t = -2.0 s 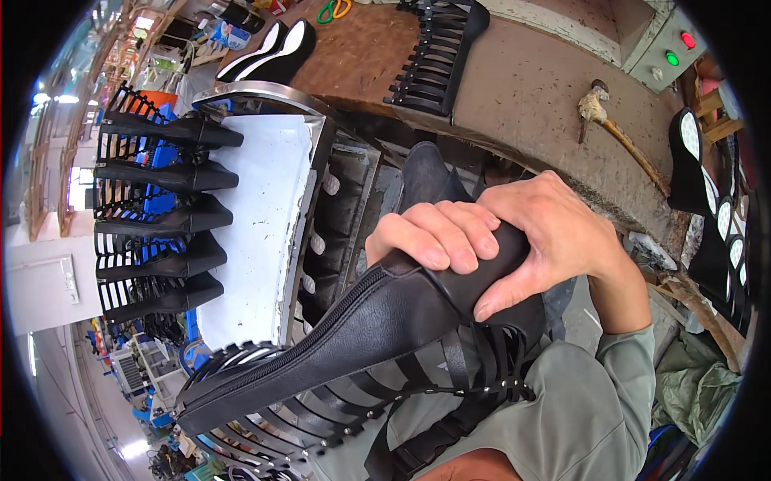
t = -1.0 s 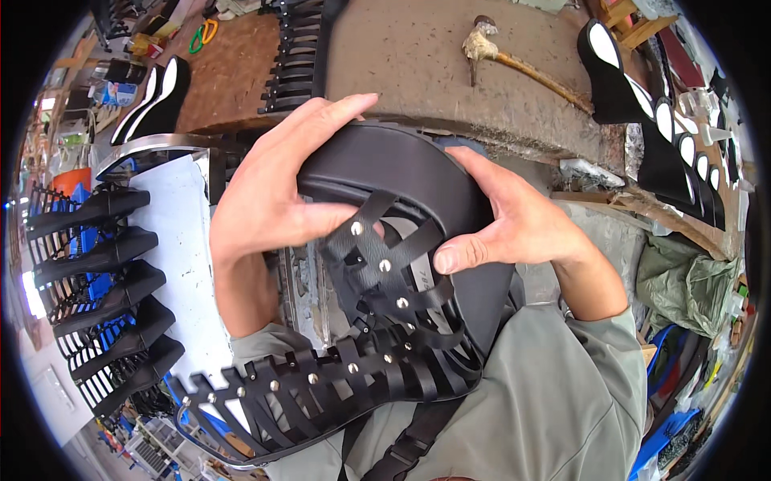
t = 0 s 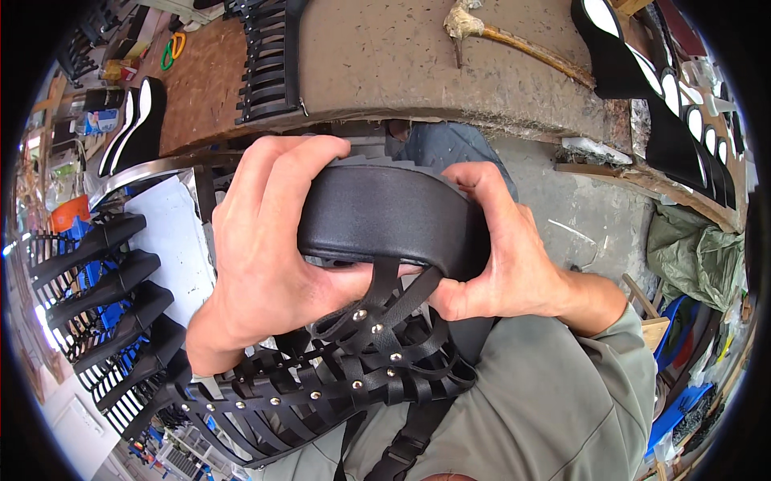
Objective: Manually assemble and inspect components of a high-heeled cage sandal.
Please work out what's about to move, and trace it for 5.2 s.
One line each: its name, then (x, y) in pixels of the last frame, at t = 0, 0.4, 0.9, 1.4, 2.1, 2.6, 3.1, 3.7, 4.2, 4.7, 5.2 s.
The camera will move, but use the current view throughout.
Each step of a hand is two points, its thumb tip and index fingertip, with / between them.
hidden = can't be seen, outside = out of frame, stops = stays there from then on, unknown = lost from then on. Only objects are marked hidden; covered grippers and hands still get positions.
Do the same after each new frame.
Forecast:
black cage wedge sandal: (385, 295) (383, 304) (388, 296) (472, 202) (437, 332) (428, 316) (420, 249) (374, 216) (383, 230) (406, 277) (393, 343)
black wedge sole with white top: (608, 51) (608, 51) (608, 51) (608, 51) (608, 51) (608, 51) (626, 40) outside outside outside hidden
hammer with wooden handle: (492, 34) (492, 34) (492, 34) (492, 34) (492, 34) (492, 34) (492, 34) (492, 34) (492, 34) (470, 17) (305, 328)
left hand: (383, 252)/(347, 142) (366, 238)/(367, 131) (386, 228)/(385, 138) (290, 146)/(392, 168) (384, 277)/(390, 173) (412, 238)/(406, 157) (357, 186)/(383, 151) (269, 205)/(284, 179) (272, 220)/(286, 195) (310, 276)/(343, 220) (312, 338)/(346, 262)
right hand: (429, 287)/(444, 176) (421, 283)/(427, 174) (412, 229)/(426, 178) (424, 172)/(370, 190) (403, 255)/(378, 148) (386, 206)/(389, 125) (622, 70)/(650, 74) outside outside (475, 25)/(455, 8) (306, 292)/(283, 250)

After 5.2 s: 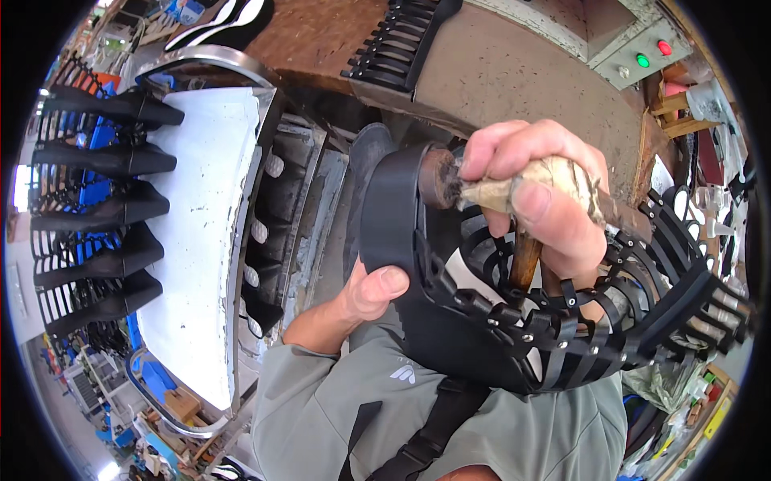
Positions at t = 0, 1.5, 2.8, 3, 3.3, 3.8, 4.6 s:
black cage wedge sandal: (464, 307) (426, 281) (462, 261) (457, 257) (460, 277) (511, 261) (512, 327)
hammer with wooden handle: (524, 210) (548, 278) (562, 269) (552, 267) (523, 270) hidden hidden
left hand: (393, 278)/(433, 226) (397, 174)/(431, 167) (440, 192)/(445, 143) (449, 187)/(452, 136) (412, 251)/(406, 209) (442, 296)/(444, 219) (434, 356)/(451, 291)
right hand: (530, 187)/(499, 158) (541, 312)/(510, 300) (525, 293)/(521, 249) (520, 271)/(511, 232) (508, 234)/(490, 232) (520, 209)/(493, 209) (517, 205)/(486, 209)

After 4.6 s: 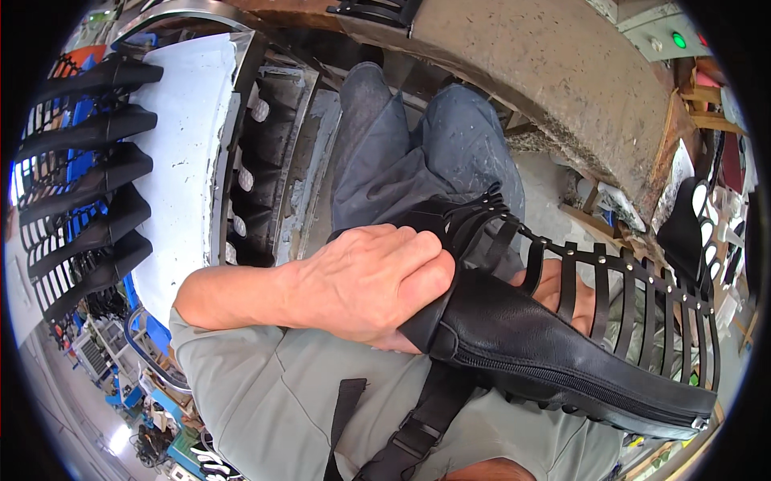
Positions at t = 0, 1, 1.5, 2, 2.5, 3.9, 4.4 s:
black cage wedge sandal: (506, 313) (448, 212) (453, 217) (432, 213) (463, 199) (463, 210) (430, 154)
hammer with wooden handle: hidden (541, 241) (522, 203) (531, 338) (566, 275) (536, 331) (580, 211)
left hand: (416, 332)/(439, 264) (444, 87)/(468, 132) (438, 84)/(463, 139) (407, 80)/(437, 122) (323, 150)/(413, 138) (386, 224)/(444, 200) (335, 121)/(430, 119)
right hand: (529, 170)/(491, 168) (538, 272)/(529, 241) (556, 221)/(536, 186) (502, 348)/(499, 309) (572, 301)/(525, 284) (507, 312)/(496, 288) (558, 194)/(568, 161)

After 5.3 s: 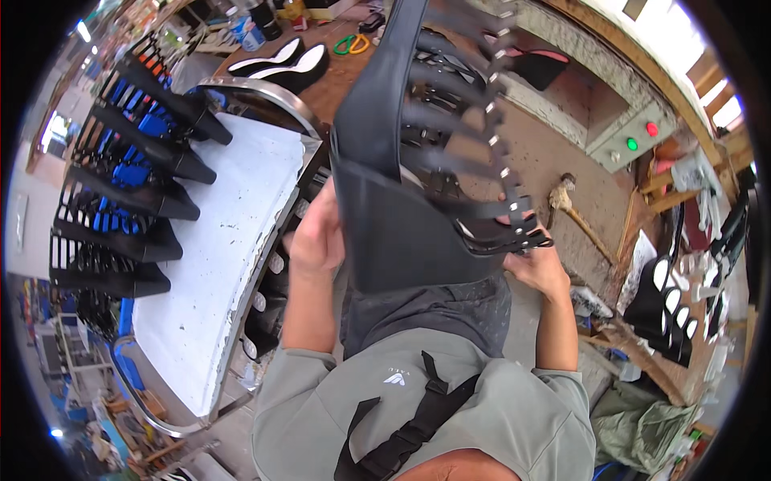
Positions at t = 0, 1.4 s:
black cage wedge sandal: (416, 192) (139, 391)
left hand: (322, 238)/(372, 169) (160, 380)/(147, 388)
right hand: (490, 261)/(496, 219) (317, 264)/(301, 247)

